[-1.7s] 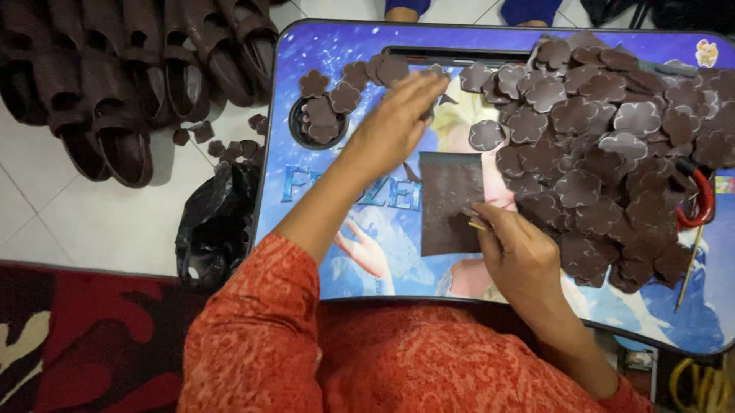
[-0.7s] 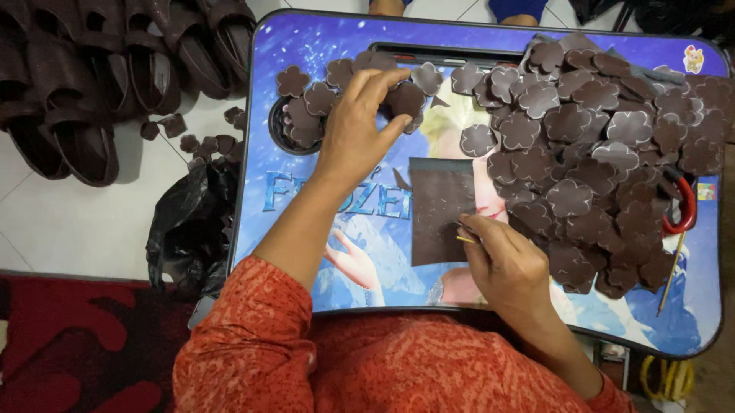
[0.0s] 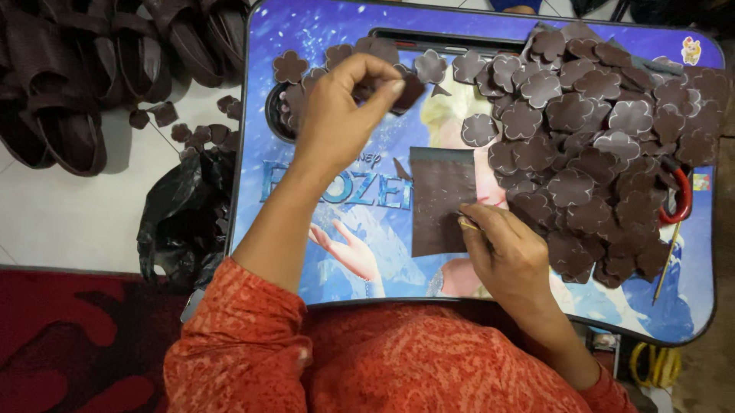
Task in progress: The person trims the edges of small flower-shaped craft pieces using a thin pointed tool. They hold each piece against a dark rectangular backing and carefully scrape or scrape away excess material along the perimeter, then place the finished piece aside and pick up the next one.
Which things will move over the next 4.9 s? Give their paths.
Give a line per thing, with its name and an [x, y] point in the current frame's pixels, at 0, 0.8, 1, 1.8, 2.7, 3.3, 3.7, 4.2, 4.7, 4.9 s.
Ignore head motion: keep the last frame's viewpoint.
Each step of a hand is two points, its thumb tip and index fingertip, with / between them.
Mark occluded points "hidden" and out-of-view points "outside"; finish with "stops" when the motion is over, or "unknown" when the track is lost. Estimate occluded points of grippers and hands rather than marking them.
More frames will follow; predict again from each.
thin yellow pointed tool: [469, 225] [524, 148] [496, 140] [467, 148] [452, 154] [474, 163] [473, 162] [472, 163] [498, 150] [537, 153]
pale pink flower template: hidden [476, 167] [456, 175] [442, 172] [441, 173] [444, 171] [444, 171] [443, 170] [448, 172] [443, 168]
dark brown flower piece: [404, 89] [445, 168] [441, 168] [433, 168] [438, 175] [442, 173] stops
left hand: [397, 88]/[394, 82] [423, 174]/[439, 150] [419, 183]/[425, 159] [416, 175]/[426, 157] [427, 174]/[425, 160] [429, 167]/[426, 159] [429, 167]/[426, 159] [429, 167]/[425, 160] [436, 174]/[440, 173] [425, 207]/[440, 167]
right hand: [466, 224]/[468, 209] [492, 167]/[496, 159] [470, 164]/[470, 157] [452, 163]/[453, 152] [448, 163]/[448, 147] [465, 179]/[467, 160] [463, 174]/[468, 159] [463, 173]/[467, 159] [486, 152]/[484, 150] [525, 143]/[497, 145]

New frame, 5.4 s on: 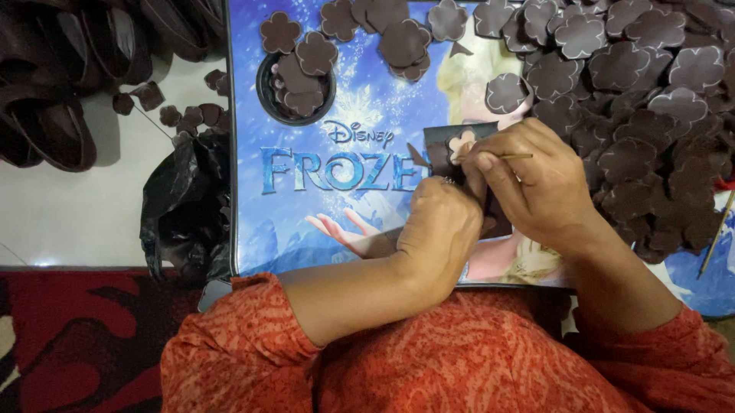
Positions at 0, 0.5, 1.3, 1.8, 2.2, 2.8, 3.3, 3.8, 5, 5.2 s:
thin yellow pointed tool: [505, 157] [498, 163] [503, 149] [510, 145] [514, 139] [524, 132] [526, 138] [531, 139] [524, 148] [521, 154]
left hand: [469, 220]/[447, 216] [458, 215]/[445, 216] [452, 208]/[452, 182] [457, 202]/[459, 151] [456, 196]/[458, 151] [447, 193]/[456, 165] [459, 161]/[458, 155] [468, 148]/[460, 142] stops
right hand: [478, 154]/[478, 149] [471, 162]/[472, 157] [473, 145]/[475, 142] [478, 138]/[476, 140] [485, 136]/[485, 138] [494, 127]/[500, 129] [496, 137]/[501, 137] [502, 140]/[511, 138] [494, 149]/[502, 153] [491, 155]/[501, 160]

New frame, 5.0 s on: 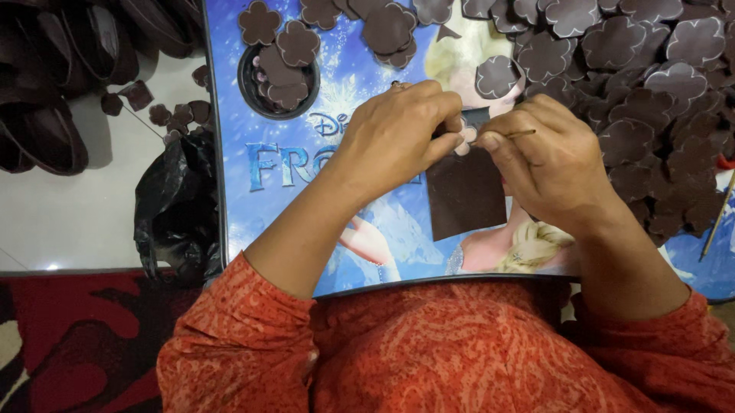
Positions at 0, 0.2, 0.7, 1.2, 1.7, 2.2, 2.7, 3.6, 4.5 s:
thin yellow pointed tool: [513, 134] [511, 140] [498, 148] [493, 156] [543, 118] [519, 117] [521, 120] [509, 97] [466, 127]
pale pink flower template: [463, 139] [463, 139] [460, 139] [457, 139] [461, 131] [457, 130] [456, 130] [449, 111] [433, 73]
left hand: [459, 140]/[444, 129] [460, 139]/[444, 129] [458, 141]/[446, 130] [454, 141]/[444, 128] [449, 151]/[446, 145] [436, 171]/[446, 142] [436, 160]/[449, 130] [450, 108]/[432, 98] [431, 59]/[421, 55]
right hand: [483, 136]/[491, 140] [480, 143]/[491, 148] [469, 154]/[477, 148] [462, 158]/[467, 154] [507, 109]/[503, 122] [490, 110]/[490, 119] [492, 115]/[499, 128] [507, 108]/[501, 106] [456, 152]/[461, 114]

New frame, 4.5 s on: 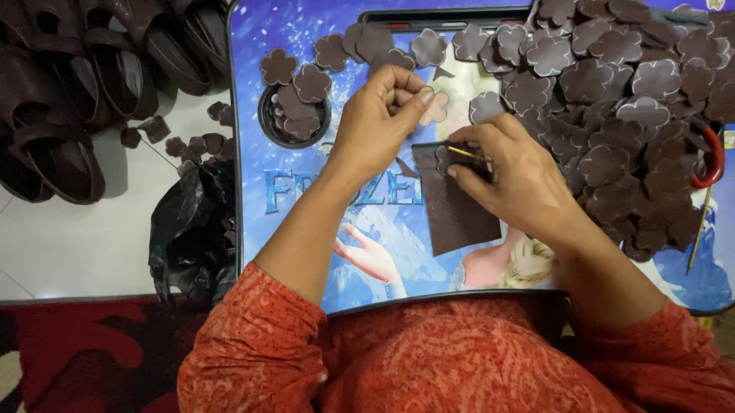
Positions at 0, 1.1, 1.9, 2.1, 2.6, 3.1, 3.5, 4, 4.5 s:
thin yellow pointed tool: [463, 153] [490, 144] [511, 144] [508, 143] [550, 123] [542, 164] [548, 154] [496, 159] [477, 163]
pale pink flower template: [432, 107] [434, 114] [476, 153] [474, 152] [504, 140] [499, 181] [501, 163] [463, 180] [455, 180]
dark brown flower piece: [452, 161] [472, 141] [402, 89] [393, 68] [394, 64] stops
dark brown flower piece: [393, 63] [393, 63] [408, 77] [412, 80] [422, 89] [468, 169] [457, 178] [452, 179] [448, 179]
left hand: [430, 96]/[421, 92] [435, 103]/[427, 101] [433, 95]/[425, 80] [400, 85]/[386, 39] [418, 87]/[408, 77] [451, 196]/[469, 131] [444, 212]/[442, 160] [440, 203]/[444, 158] [431, 207]/[444, 161]
right hand: [455, 175]/[458, 142] [482, 145]/[484, 127] [497, 150]/[498, 138] [497, 149]/[497, 133] [524, 144]/[528, 132] [521, 179]/[516, 168] [524, 163]/[522, 151] [482, 176]/[479, 165] [471, 175]/[469, 159]

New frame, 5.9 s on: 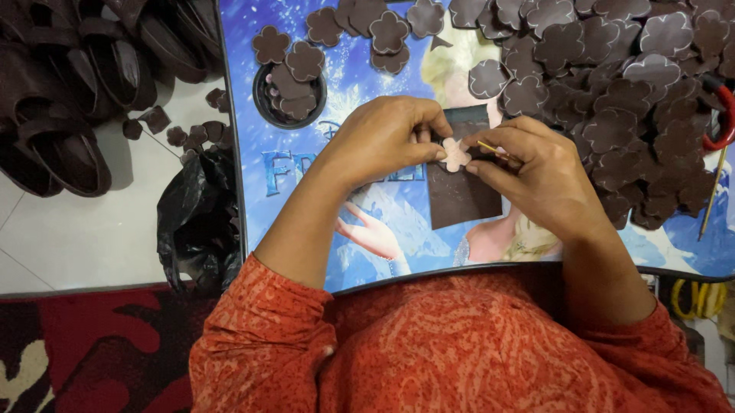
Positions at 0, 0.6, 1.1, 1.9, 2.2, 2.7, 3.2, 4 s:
thin yellow pointed tool: [487, 147] [487, 146] [494, 141] [561, 115] [512, 153] [487, 159] [486, 157] [492, 142]
left hand: [439, 156]/[441, 136] [443, 151]/[457, 133] [432, 161]/[450, 149] [431, 205]/[449, 141] [483, 234]/[448, 150] [486, 229]/[445, 226] [478, 229]/[443, 229] [454, 206]/[445, 150]
right hand: [471, 168]/[470, 140] [473, 166]/[473, 136] [475, 164]/[479, 133] [559, 114]/[526, 123] [492, 141]/[481, 149] [460, 157]/[455, 153] [459, 153]/[456, 151] [465, 138]/[463, 139]

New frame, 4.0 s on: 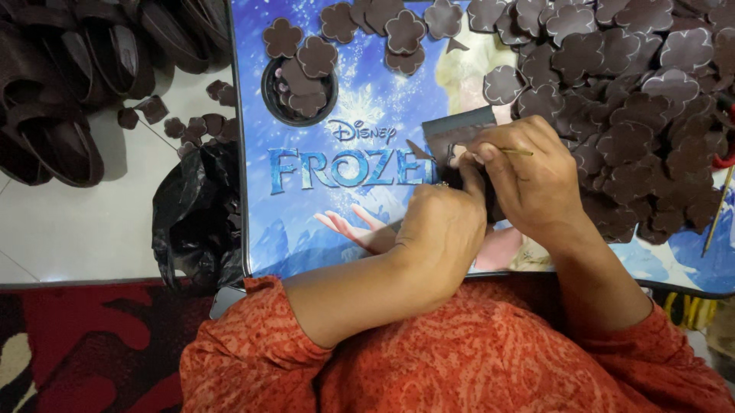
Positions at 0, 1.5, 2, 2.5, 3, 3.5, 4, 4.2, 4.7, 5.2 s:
thin yellow pointed tool: [511, 151] [531, 159] [534, 159] [533, 162] [532, 162] [530, 164] [518, 176] [513, 178] [514, 179] [521, 174]
dark brown flower piece: [457, 155] [481, 160] [482, 161] [483, 160] [482, 160] [482, 160] hidden hidden hidden [477, 164]
left hand: [465, 214]/[458, 156] [475, 150]/[461, 147] [474, 153]/[460, 148] stops
right hand: [483, 146]/[481, 147] [502, 149]/[504, 154] [503, 152]/[504, 159] [503, 156]/[506, 164] [503, 156]/[503, 165] [498, 160]/[498, 167] [485, 170]/[482, 171] [479, 171]/[478, 170] [483, 173]/[485, 175] [491, 170]/[492, 172]

